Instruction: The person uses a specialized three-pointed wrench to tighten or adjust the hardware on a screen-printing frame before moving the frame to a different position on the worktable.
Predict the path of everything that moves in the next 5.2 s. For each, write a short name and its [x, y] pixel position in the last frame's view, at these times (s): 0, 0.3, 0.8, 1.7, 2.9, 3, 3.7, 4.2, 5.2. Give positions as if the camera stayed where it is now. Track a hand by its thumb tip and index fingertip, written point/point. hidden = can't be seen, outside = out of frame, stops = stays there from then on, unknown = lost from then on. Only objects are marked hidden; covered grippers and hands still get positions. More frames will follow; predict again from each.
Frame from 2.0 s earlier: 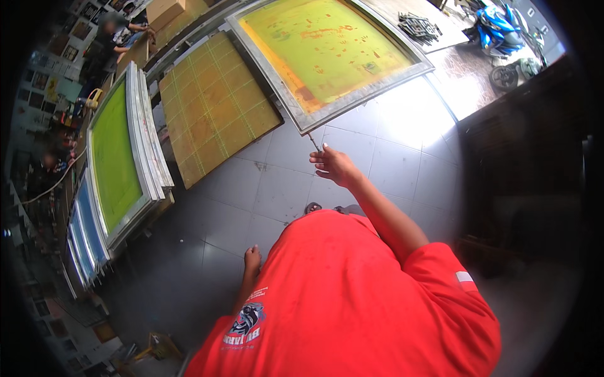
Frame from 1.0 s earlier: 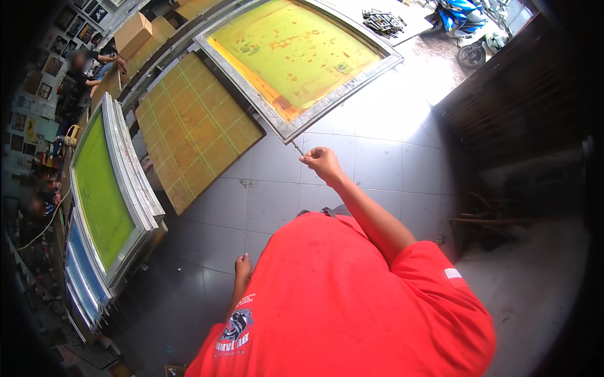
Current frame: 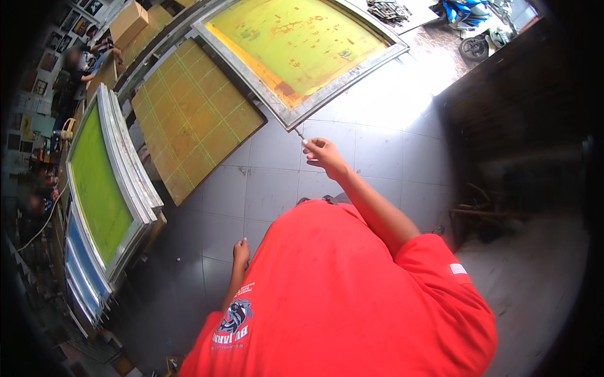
three-pointed Y socket wrench: hidden hidden hidden hidden hidden hidden hidden [373, 168] [409, 115]
long metal bolt: [301, 136] [303, 138] [302, 138] [302, 137] [414, 38] [407, 22] [402, 16] hidden hidden
left hand: [246, 237]/[248, 245] [251, 239]/[252, 246] [255, 236]/[257, 244] [252, 241]/[255, 247] [273, 230]/[275, 239] [277, 232]/[280, 240] [348, 208]/[355, 215] [339, 152]/[346, 158] unknown
right hand: [305, 143]/[306, 149] [311, 143]/[308, 150] [306, 144]/[303, 151] [307, 143]/[304, 148] [420, 44]/[419, 43] [413, 28]/[412, 27] [406, 15]/[403, 14] [421, 16]/[420, 13] [408, 67]/[407, 71]

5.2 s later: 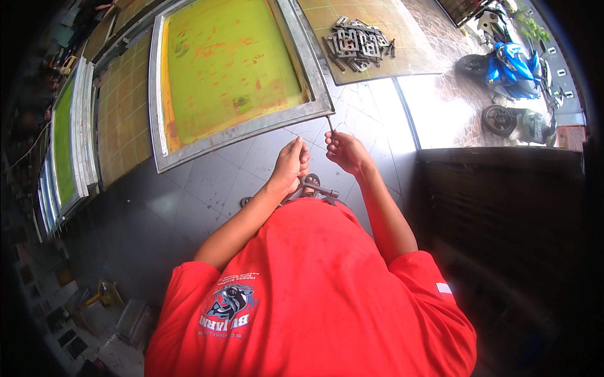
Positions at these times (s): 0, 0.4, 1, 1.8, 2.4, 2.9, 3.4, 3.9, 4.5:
three-pointed Y socket wrench: [273, 202] [298, 187] [243, 140] [234, 93] stops
small open-end spanner: hidden hidden hidden hidden [364, 29] [362, 100] [351, 112] [344, 110] [341, 113]
right hand: [335, 131]/[328, 136] [343, 118]/[340, 123] [278, 135]/[276, 134] [253, 95]/[256, 90] [368, 27]/[368, 27] [371, 106]/[370, 103] [361, 113]/[358, 113] [352, 111]/[349, 109] [349, 115]/[354, 114]

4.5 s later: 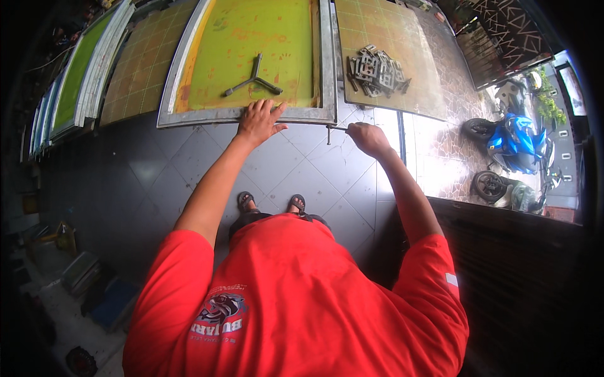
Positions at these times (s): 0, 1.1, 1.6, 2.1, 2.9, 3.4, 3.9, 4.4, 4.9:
small open-end spanner: [343, 129] [366, 143] [346, 126] [340, 127] [348, 121] [343, 124] [338, 122] [340, 124] [344, 125]
left hand: [286, 126]/[283, 104] [290, 123]/[287, 102] [218, 219]/[213, 215] [223, 251]/[222, 250] [212, 257]/[215, 260] [219, 247]/[220, 248] [217, 254]/[219, 254] [217, 249]/[219, 250] [218, 246]/[219, 246]
right hand: [348, 133]/[353, 134] [364, 149]/[362, 159] [340, 128]/[332, 127] [331, 125]/[329, 129] [330, 124]/[332, 125] [331, 121]/[329, 127] [329, 121]/[326, 126] [329, 123]/[328, 128] [331, 126]/[330, 129]

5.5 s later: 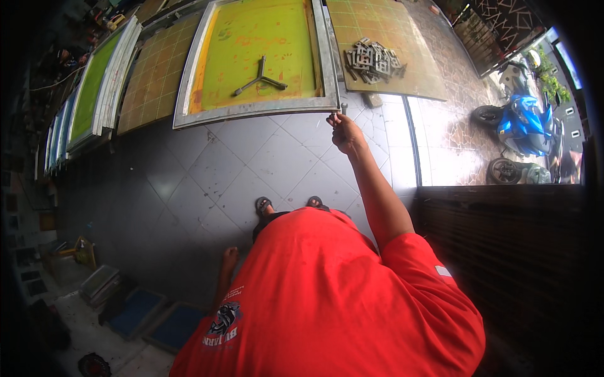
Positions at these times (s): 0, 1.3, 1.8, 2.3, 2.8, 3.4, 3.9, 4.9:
small open-end spanner: [343, 113] [348, 113] [351, 137] [348, 128] stops
left hand: [237, 248]/[237, 248] [237, 244]/[238, 245] [239, 249]/[240, 249] [240, 245]/[241, 245] [239, 249]/[239, 250] [240, 243]/[241, 243] [239, 246]/[240, 246] [284, 121]/[281, 97]
right hand: [336, 112]/[335, 117] [337, 113]/[331, 116] [358, 141]/[355, 143] [360, 131]/[354, 129] [356, 131]/[352, 129] [356, 131]/[352, 129] [357, 131]/[352, 130] [351, 127]/[360, 137]

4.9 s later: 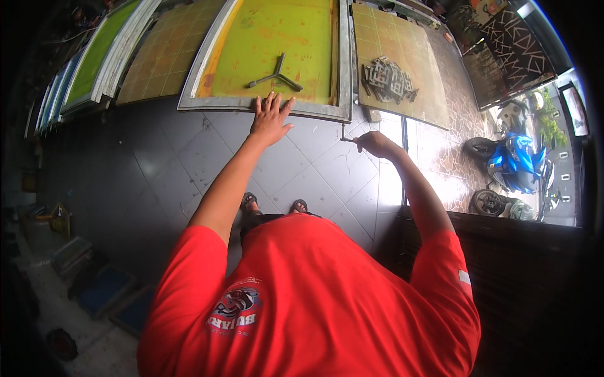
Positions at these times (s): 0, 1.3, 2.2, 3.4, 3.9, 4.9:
small open-end spanner: [352, 140] [232, 153] [232, 153] [232, 153] [232, 153] [242, 172]
left hand: [292, 122]/[293, 98] [292, 120]/[301, 104] [281, 120]/[293, 105] [206, 209]/[207, 209] [205, 207]/[202, 206] [201, 203]/[197, 201]
right hand: [356, 140]/[362, 150] [346, 139]/[346, 136] [357, 146]/[352, 146] [281, 193]/[278, 197] [254, 174]/[257, 173] [248, 178]/[250, 176]

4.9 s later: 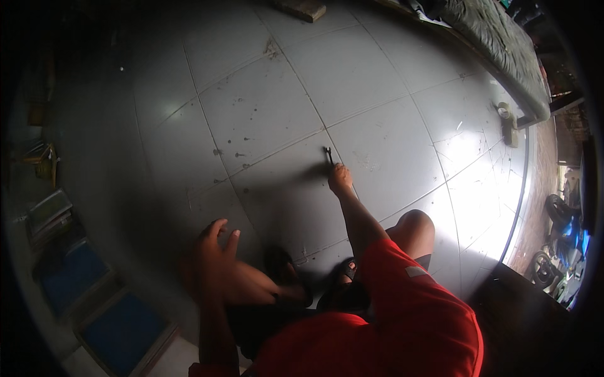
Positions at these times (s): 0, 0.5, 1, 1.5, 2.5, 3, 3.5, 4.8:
small open-end spanner: [330, 159] [429, 314] hidden hidden hidden hidden hidden hidden
left hand: [235, 232]/[225, 222] [264, 239]/[260, 233] [196, 336]/[194, 329] unknown
right hand: [335, 173]/[337, 170] [412, 318]/[408, 314] unknown

